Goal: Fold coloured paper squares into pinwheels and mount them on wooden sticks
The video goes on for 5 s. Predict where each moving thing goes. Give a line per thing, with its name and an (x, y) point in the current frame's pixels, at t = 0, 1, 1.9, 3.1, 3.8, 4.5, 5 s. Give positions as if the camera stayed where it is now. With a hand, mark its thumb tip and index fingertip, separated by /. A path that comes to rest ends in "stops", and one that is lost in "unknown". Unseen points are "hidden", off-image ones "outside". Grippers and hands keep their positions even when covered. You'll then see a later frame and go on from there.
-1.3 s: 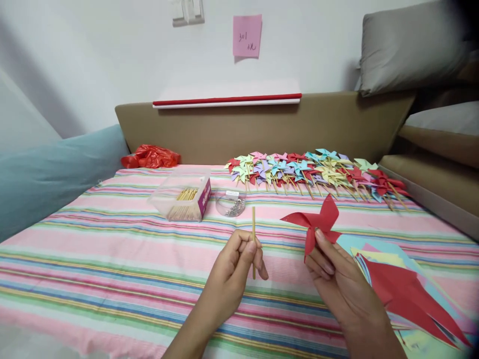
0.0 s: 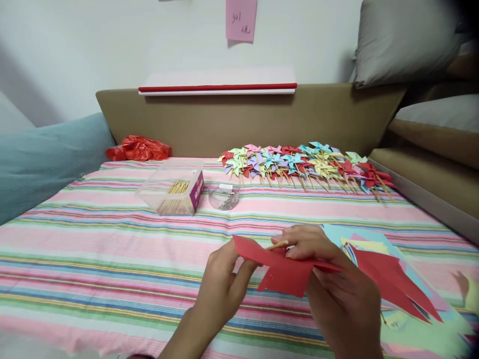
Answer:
red paper pinwheel: (287, 267) (290, 278) (294, 286) (295, 233) (234, 195) (374, 134) hidden
wooden stick: (268, 249) (263, 253) (260, 262) (255, 243) (237, 230) (376, 170) hidden
left hand: (255, 256)/(265, 259) (245, 258)/(263, 256) (237, 264)/(254, 259) (248, 251)/(257, 249) (242, 229)/(249, 234) (279, 256)/(279, 259) unknown
right hand: (293, 258)/(287, 260) (289, 262)/(287, 266) (291, 274)/(290, 254) (291, 234)/(291, 225) (235, 256)/(233, 274) (367, 180)/(363, 189) unknown

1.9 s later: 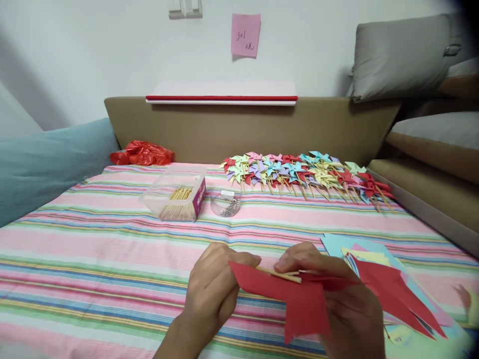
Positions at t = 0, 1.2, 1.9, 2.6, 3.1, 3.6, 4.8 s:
red paper pinwheel: (301, 296) (298, 242) (238, 203) (373, 147) hidden hidden hidden
wooden stick: (266, 271) (259, 252) (241, 238) (376, 182) hidden hidden hidden
red paper square with slits: (393, 291) (393, 291) (393, 291) (393, 291) (393, 291) (393, 291) (383, 277)
left hand: (242, 272)/(260, 268) (252, 260)/(261, 258) (246, 237)/(252, 242) (282, 265)/(282, 268) unknown
right hand: (297, 284)/(296, 264) (295, 243)/(295, 234) (239, 264)/(237, 282) (368, 190)/(364, 199) unknown

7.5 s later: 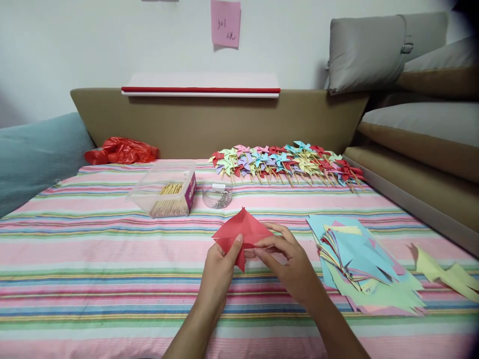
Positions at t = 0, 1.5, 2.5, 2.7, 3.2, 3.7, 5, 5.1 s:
red paper square with slits: (243, 235) (245, 231) (266, 229) (267, 230) (260, 236) (254, 235) (247, 235) (248, 235)
left hand: (245, 234)/(247, 246) (251, 240)/(249, 238) (263, 250)/(259, 237) (260, 243)/(262, 241) (255, 239)/(254, 238) (253, 240)/(251, 243) (248, 238)/(245, 243) (249, 239)/(245, 244)
right hand: (258, 249)/(254, 249) (258, 242)/(259, 252) (269, 231)/(263, 231) (267, 231)/(262, 231) (259, 236)/(255, 229) (256, 237)/(251, 233) (255, 241)/(255, 246) (254, 241)/(255, 246)

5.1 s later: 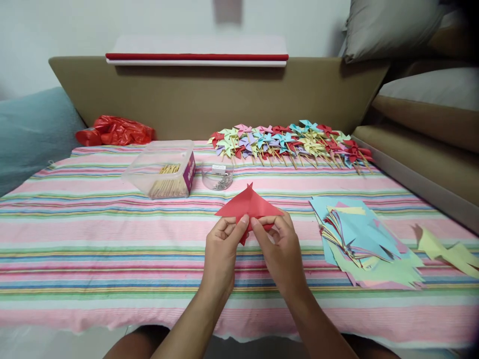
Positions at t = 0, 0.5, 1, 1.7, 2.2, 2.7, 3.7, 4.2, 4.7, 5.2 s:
red paper square with slits: (249, 210) (248, 208) (266, 227) (266, 212) (251, 213) (237, 212) (251, 215) (253, 216) (265, 225) (272, 212)
left hand: (250, 217)/(246, 223) (247, 214)/(244, 225) (262, 229)/(253, 239) (262, 221)/(257, 220) (246, 213)/(247, 221) (235, 209)/(235, 219) (250, 216)/(250, 227) (251, 215)/(248, 231) (261, 225)/(251, 242) (265, 223)/(265, 222)
right hand: (255, 220)/(256, 225) (275, 207)/(273, 209) (263, 230)/(259, 223) (266, 213)/(261, 212) (260, 217)/(255, 216) (248, 234)/(251, 223) (258, 221)/(259, 227) (262, 217)/(274, 204) (265, 226)/(260, 222) (274, 211)/(270, 216)

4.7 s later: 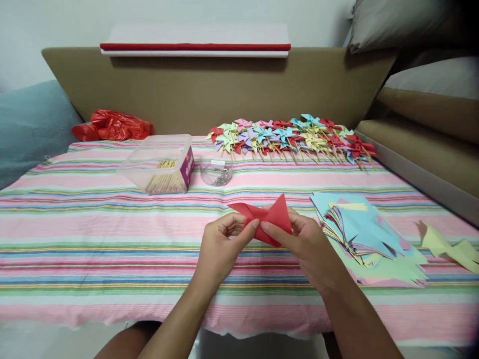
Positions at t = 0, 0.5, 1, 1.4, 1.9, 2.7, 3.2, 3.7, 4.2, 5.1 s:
red paper square with slits: (263, 220) (270, 207) (263, 209) (261, 210) (258, 211) (235, 210) (243, 211) (247, 213) (249, 212) (191, 176)
left hand: (259, 221)/(249, 238) (263, 219)/(264, 218) (260, 216)/(257, 220) (254, 214)/(261, 232) (258, 215)/(258, 219) (235, 206)/(235, 217) (247, 211)/(247, 222) (248, 213)/(250, 225) (250, 213)/(250, 224) (194, 177)/(197, 188)
right hand: (264, 221)/(258, 218) (273, 206)/(268, 212) (265, 210)/(262, 212) (263, 211)/(263, 217) (262, 212)/(256, 210) (249, 230)/(246, 227) (258, 218)/(257, 218) (257, 217)/(256, 218) (255, 217)/(256, 219) (253, 202)/(257, 192)

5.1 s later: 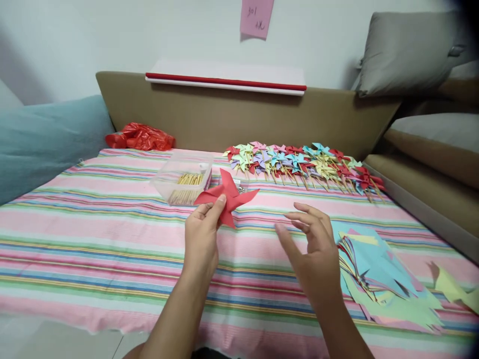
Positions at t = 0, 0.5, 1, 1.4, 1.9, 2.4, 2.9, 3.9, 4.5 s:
red paper square with slits: (227, 197) (239, 209) (234, 211) (238, 212) (260, 222) (245, 219) (243, 219) (225, 202) (255, 206)
left hand: (231, 199)/(229, 208) (243, 208)/(238, 223) (235, 210)/(225, 227) (240, 210)/(235, 225) (252, 217)/(262, 226) (237, 219)/(253, 218) (235, 219)/(251, 218) (224, 199)/(227, 208) (259, 203)/(256, 213)
right hand: (281, 227)/(284, 218) (250, 221)/(254, 218) (237, 225)/(239, 227) (242, 224)/(246, 223) (253, 182)/(255, 186) (230, 198)/(234, 197) (231, 199)/(235, 196) (287, 238)/(289, 242) (291, 246)/(286, 242)

